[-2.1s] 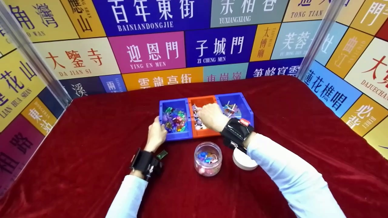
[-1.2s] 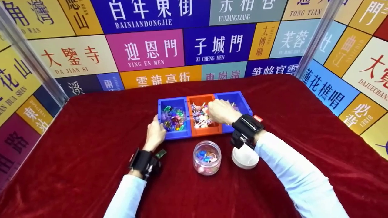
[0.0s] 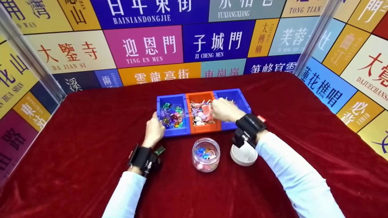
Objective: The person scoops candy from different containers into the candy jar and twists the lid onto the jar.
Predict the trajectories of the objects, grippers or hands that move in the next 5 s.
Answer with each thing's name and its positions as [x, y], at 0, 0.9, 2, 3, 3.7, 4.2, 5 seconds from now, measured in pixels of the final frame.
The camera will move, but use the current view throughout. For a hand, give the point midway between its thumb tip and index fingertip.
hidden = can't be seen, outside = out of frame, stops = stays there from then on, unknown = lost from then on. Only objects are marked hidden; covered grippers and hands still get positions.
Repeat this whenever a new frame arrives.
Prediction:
right hand: [217, 111] [214, 106] [207, 109] [214, 109] [215, 111] [214, 117] [215, 117]

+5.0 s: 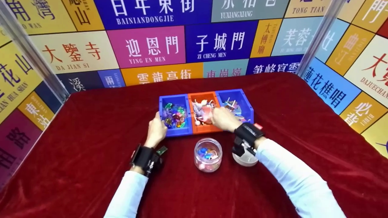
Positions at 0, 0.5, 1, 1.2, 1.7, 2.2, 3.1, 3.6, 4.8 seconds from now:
pink plastic scoop: [207, 113] [205, 112] [206, 112] [207, 111] [210, 108] [220, 109] [223, 136] [226, 140] [228, 138]
left hand: [166, 114] [166, 114] [166, 113] [166, 113] [166, 113] [169, 106] [209, 142] [210, 150] [209, 149]
right hand: [217, 117] [215, 116] [215, 117] [216, 116] [221, 115] [232, 115] [242, 137] [244, 140] [246, 137]

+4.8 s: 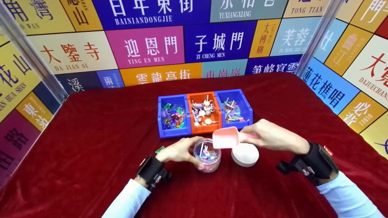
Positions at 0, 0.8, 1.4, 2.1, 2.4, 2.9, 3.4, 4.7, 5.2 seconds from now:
pink plastic scoop: [227, 138] [241, 113] [239, 113] [239, 112] [239, 112] [235, 111] [234, 110] [239, 109] [226, 125]
left hand: [208, 149] [171, 115] [163, 115] [164, 115] [164, 115] [164, 115] [164, 115] [190, 113] [203, 130]
right hand: [244, 138] [255, 111] [245, 111] [249, 112] [248, 114] [241, 114] [242, 114] [251, 114] [246, 128]

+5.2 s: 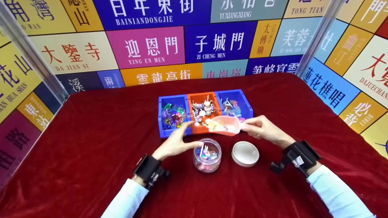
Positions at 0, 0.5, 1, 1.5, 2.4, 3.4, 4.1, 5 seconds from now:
pink plastic scoop: [226, 125] [221, 140] [221, 140] [223, 140] [224, 118] [207, 96] [205, 99] [203, 102]
left hand: [203, 130] [210, 148] [211, 150] [210, 151] [198, 130] [164, 117] stops
right hand: [246, 128] [239, 138] [240, 137] [242, 138] [238, 119] [219, 99] [216, 104] [216, 103]

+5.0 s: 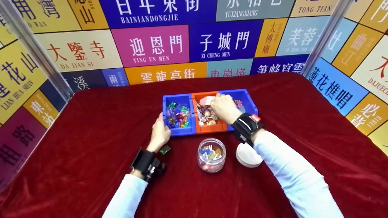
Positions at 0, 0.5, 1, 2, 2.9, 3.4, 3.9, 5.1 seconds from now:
pink plastic scoop: [207, 101] [207, 104] [207, 103] [214, 117] [211, 111] stops
right hand: [220, 103] [217, 105] [213, 104] [219, 110] [219, 111] [218, 114] [218, 116] [213, 115]

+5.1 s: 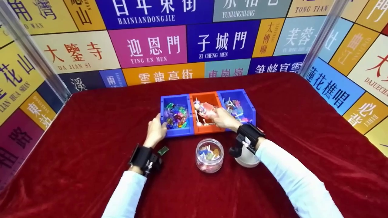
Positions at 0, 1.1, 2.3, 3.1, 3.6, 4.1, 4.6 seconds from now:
pink plastic scoop: [209, 110] [213, 109] [222, 120] [227, 140] stops
left hand: [167, 115] [167, 112] [201, 125] [212, 148] unknown
right hand: [211, 115] [219, 115] [239, 128] [245, 141] stops

